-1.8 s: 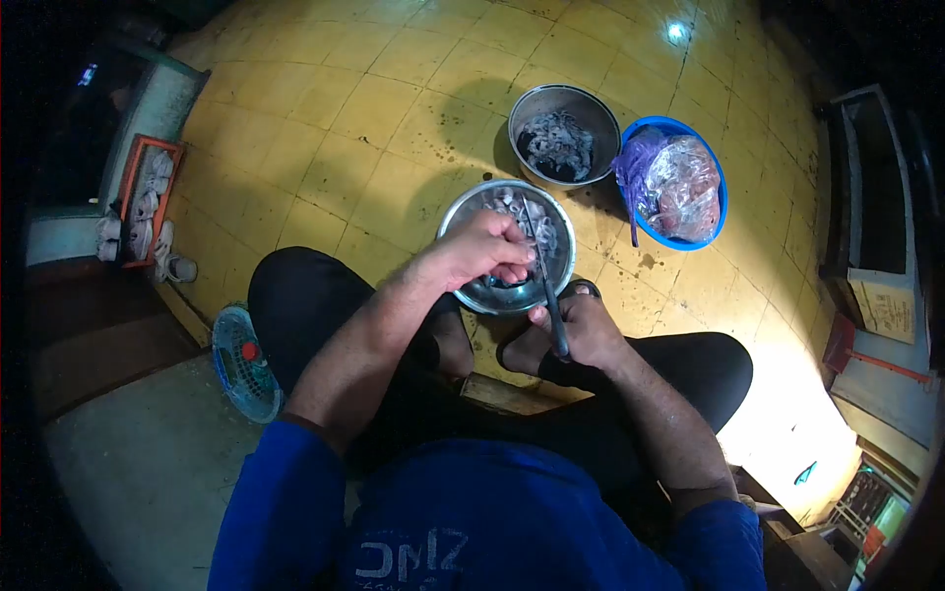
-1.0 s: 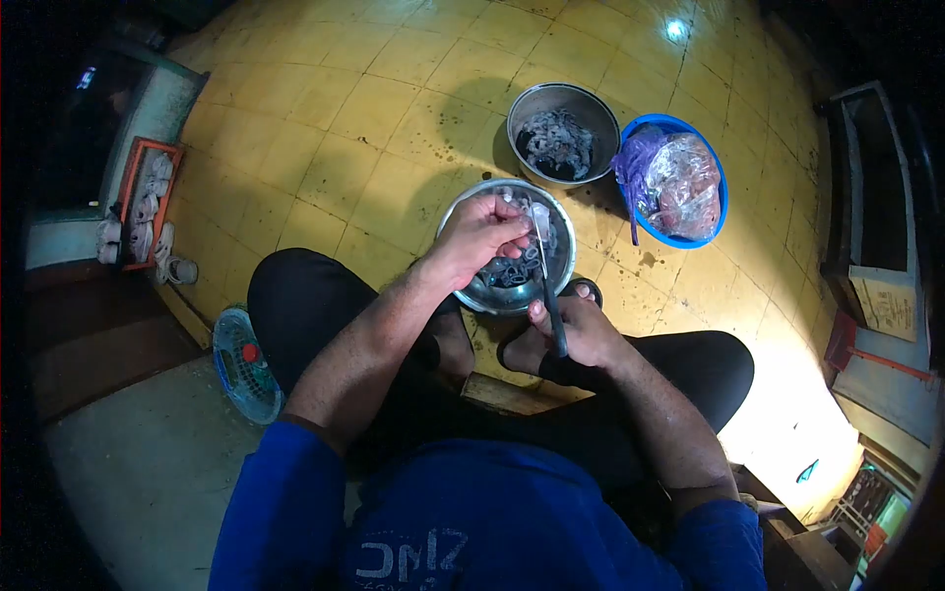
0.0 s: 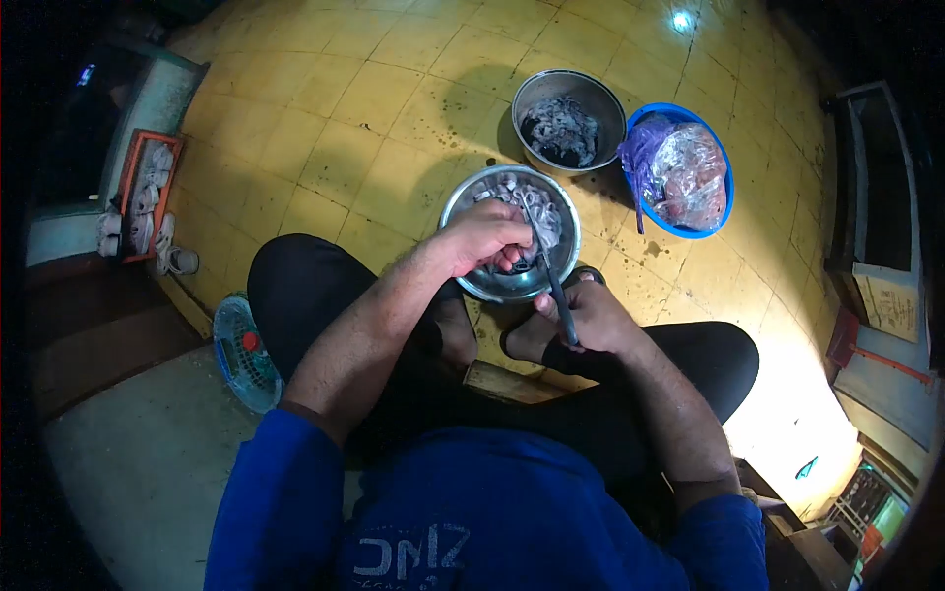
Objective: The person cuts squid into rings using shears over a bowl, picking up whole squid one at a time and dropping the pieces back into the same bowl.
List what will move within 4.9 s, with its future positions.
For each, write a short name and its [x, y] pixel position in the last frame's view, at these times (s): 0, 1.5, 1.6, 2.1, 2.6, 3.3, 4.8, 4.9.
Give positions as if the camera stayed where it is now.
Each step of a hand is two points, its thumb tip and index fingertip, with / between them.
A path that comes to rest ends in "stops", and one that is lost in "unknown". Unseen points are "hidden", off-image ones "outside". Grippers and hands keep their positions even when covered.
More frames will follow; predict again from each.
black-handled kitchen shears: [552, 276] [582, 257] [578, 257] [550, 273] stops
pale squid tube: hidden [502, 222] [503, 212] [507, 201] [517, 216] [525, 239] [520, 211] [517, 212]
left hand: [532, 234]/[525, 235] [507, 224]/[501, 210] [505, 220]/[499, 202] [514, 203]/[512, 187] [527, 212]/[527, 210] [530, 226]/[529, 233] [526, 204]/[510, 196] [524, 201]/[510, 195]
right hand: [537, 296]/[565, 327] [564, 277]/[596, 295] [563, 277]/[588, 299] [541, 296]/[558, 323] [539, 291]/[558, 317] stops

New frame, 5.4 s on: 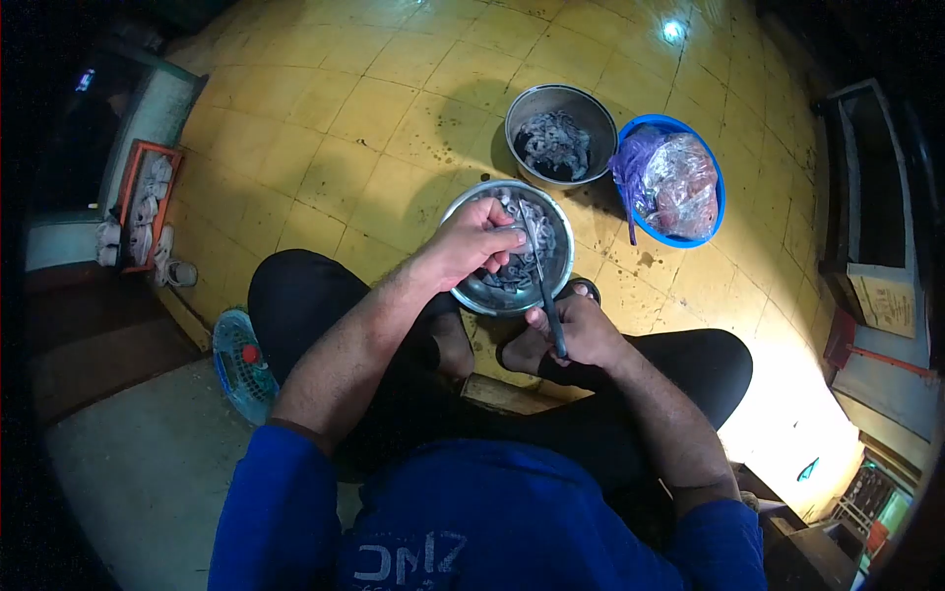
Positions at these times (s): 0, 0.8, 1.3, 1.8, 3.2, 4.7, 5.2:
left hand: [521, 232]/[509, 225] [513, 218]/[504, 205] [515, 218]/[505, 207] [518, 231]/[507, 220] [514, 215]/[506, 212] [520, 222]/[511, 214] [523, 229]/[518, 224]

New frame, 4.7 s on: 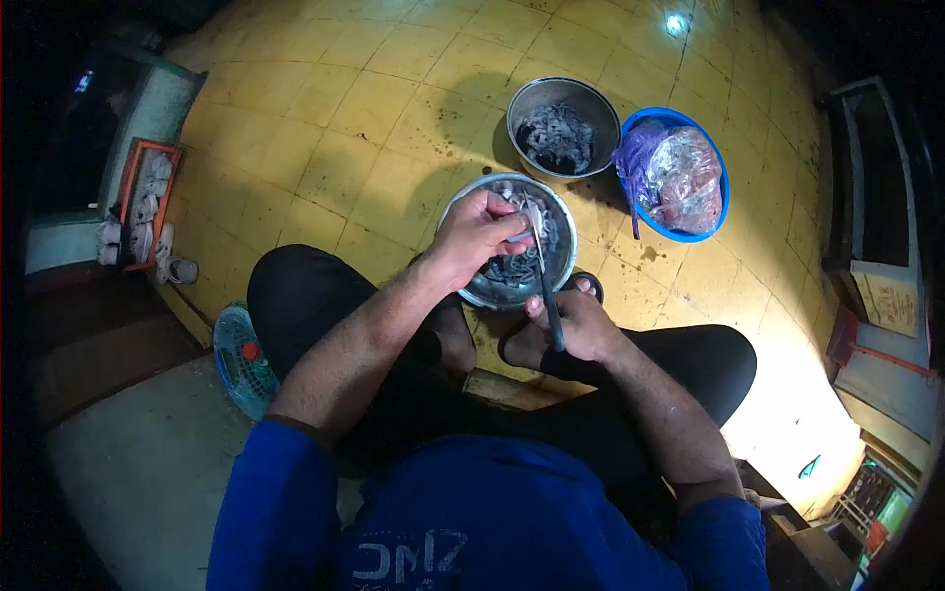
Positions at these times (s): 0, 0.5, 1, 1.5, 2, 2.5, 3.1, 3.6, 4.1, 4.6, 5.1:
black-handled kitchen shears: [545, 278] [546, 282] [549, 282] [552, 272] [548, 277] [546, 280] [546, 280] [547, 276] [548, 280] [565, 282] [577, 269]
pale squid tube: [521, 225] [524, 234] [524, 246] [518, 218] [526, 222] [530, 239] [523, 210] [524, 216] [526, 229] [522, 258] hidden
left hand: [522, 216]/[513, 208] [526, 223]/[520, 218] [527, 232]/[523, 228] [514, 208]/[517, 197] [522, 214]/[515, 206] [526, 231]/[518, 226] [516, 208]/[512, 194] [519, 211]/[511, 202] [522, 221]/[513, 215] [522, 249]/[513, 237] [482, 247]/[490, 241]
right hand: [527, 300]/[551, 325] [528, 302]/[558, 329] [532, 303]/[562, 334] [537, 292]/[553, 322] [531, 297]/[551, 323] [531, 303]/[560, 329] [533, 301]/[549, 324] [529, 300]/[559, 326] [532, 303]/[564, 329] [546, 297]/[573, 313] [562, 291]/[602, 302]

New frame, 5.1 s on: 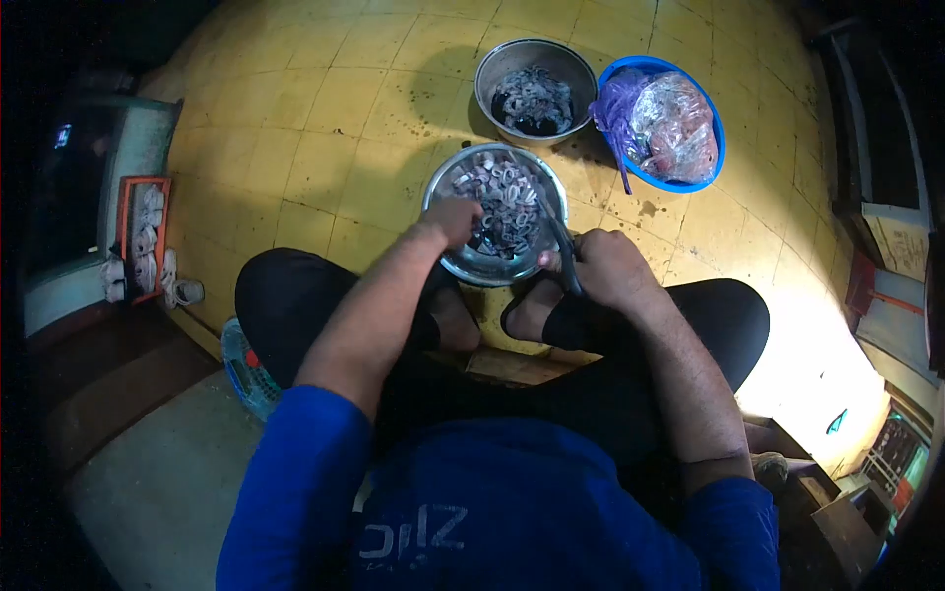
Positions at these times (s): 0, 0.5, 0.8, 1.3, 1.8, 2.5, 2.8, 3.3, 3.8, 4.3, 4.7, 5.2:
black-handled kitchen shears: [558, 232] [549, 232] [554, 232] [547, 235] [524, 241] [528, 248] [532, 242] [524, 250] [525, 249] [534, 236] [524, 248] [526, 248]
pale squid tube: hidden hidden [480, 195] [453, 180] [472, 190] [488, 199] [481, 180] [481, 187] [487, 203] [489, 183] [483, 186] [492, 208]
left hand: [467, 223]/[475, 215] [468, 217]/[470, 207] [483, 200]/[477, 191] [456, 171]/[463, 164] [479, 176]/[472, 170] [487, 194]/[480, 190] [472, 175]/[464, 167] [478, 180]/[468, 173] [489, 195]/[481, 192] [477, 182]/[478, 170] [478, 181]/[472, 173] [492, 199]/[488, 195]
right hand: [543, 257]/[591, 265] [535, 259]/[583, 261] [542, 260]/[587, 260] [527, 270]/[555, 269] [510, 269]/[534, 287] [512, 273]/[549, 302] [514, 264]/[550, 298] [509, 278]/[545, 302] [510, 275]/[547, 302] [520, 254]/[545, 290] [509, 274]/[543, 300] [510, 275]/[549, 300]

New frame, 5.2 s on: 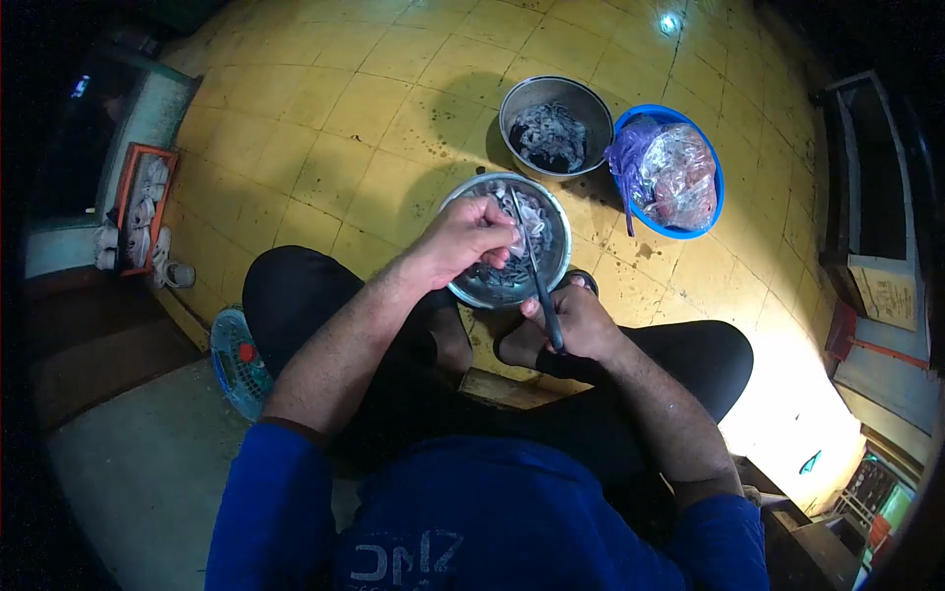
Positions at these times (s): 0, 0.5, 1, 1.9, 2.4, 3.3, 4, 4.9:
black-handled kitchen shears: [539, 278] [537, 277] [536, 277] [547, 269] [538, 279] [537, 280] [546, 270] [575, 253]
pale squid tube: [515, 236] [512, 215] [511, 215] [514, 216] [509, 208] [523, 230] [511, 220] hidden
left hand: [517, 228]/[513, 224] [505, 207]/[502, 199] [506, 210]/[502, 203] [508, 210]/[512, 200] [505, 204]/[498, 197] [518, 225]/[511, 223] [504, 205]/[506, 192] [478, 245]/[474, 243]
right hand: [523, 301]/[554, 328] [525, 298]/[546, 326] [522, 299]/[548, 327] [535, 285]/[546, 319] [523, 299]/[546, 325] [520, 300]/[552, 328] [529, 290]/[546, 317] [557, 272]/[579, 299]

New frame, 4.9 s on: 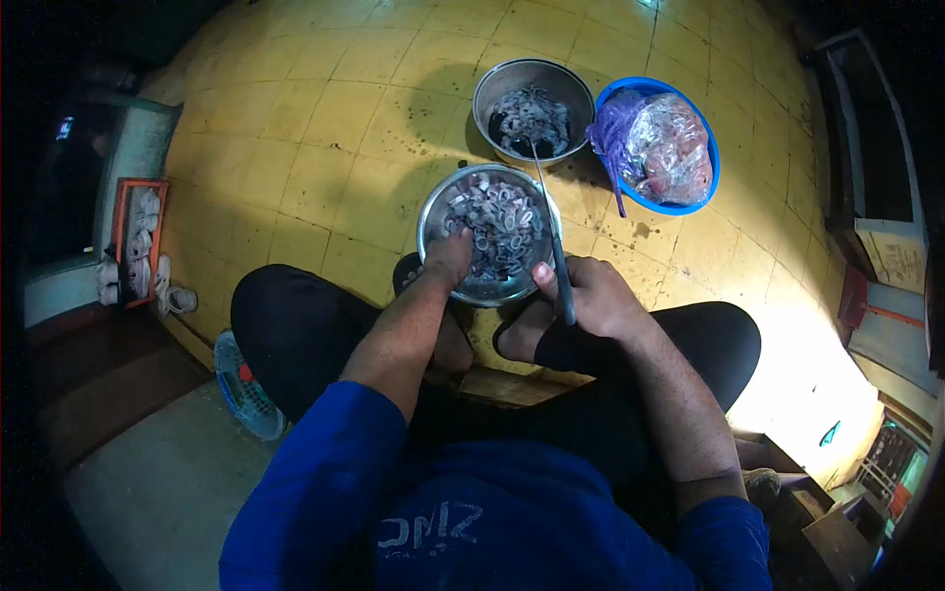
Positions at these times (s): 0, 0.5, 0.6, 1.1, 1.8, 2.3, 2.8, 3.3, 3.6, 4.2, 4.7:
black-handled kitchen shears: [557, 244] [551, 245] [552, 242] [548, 237] [552, 235] [545, 247] [518, 275] [520, 264] [518, 271] stops
pale squid tube: hidden hidden hidden hidden [462, 237] [471, 205] [473, 219] [481, 218] [475, 215] [463, 213] [474, 219]
left hand: [466, 241]/[463, 239] [464, 245]/[463, 243] [473, 245]/[469, 245] [459, 247]/[463, 231] [470, 250]/[465, 241] [457, 211]/[462, 208] [469, 214]/[475, 202] [477, 213]/[474, 202] [471, 210]/[470, 201] [467, 206]/[465, 196] [472, 212]/[468, 204]
right hand: [536, 267]/[567, 291] [533, 268]/[563, 288] [539, 266]/[569, 287] [530, 265]/[567, 284] [535, 262]/[569, 280] [527, 270]/[560, 289] [500, 308]/[529, 318] [506, 292]/[533, 318] [504, 301]/[536, 326] [508, 292]/[537, 320] [503, 302]/[540, 325]

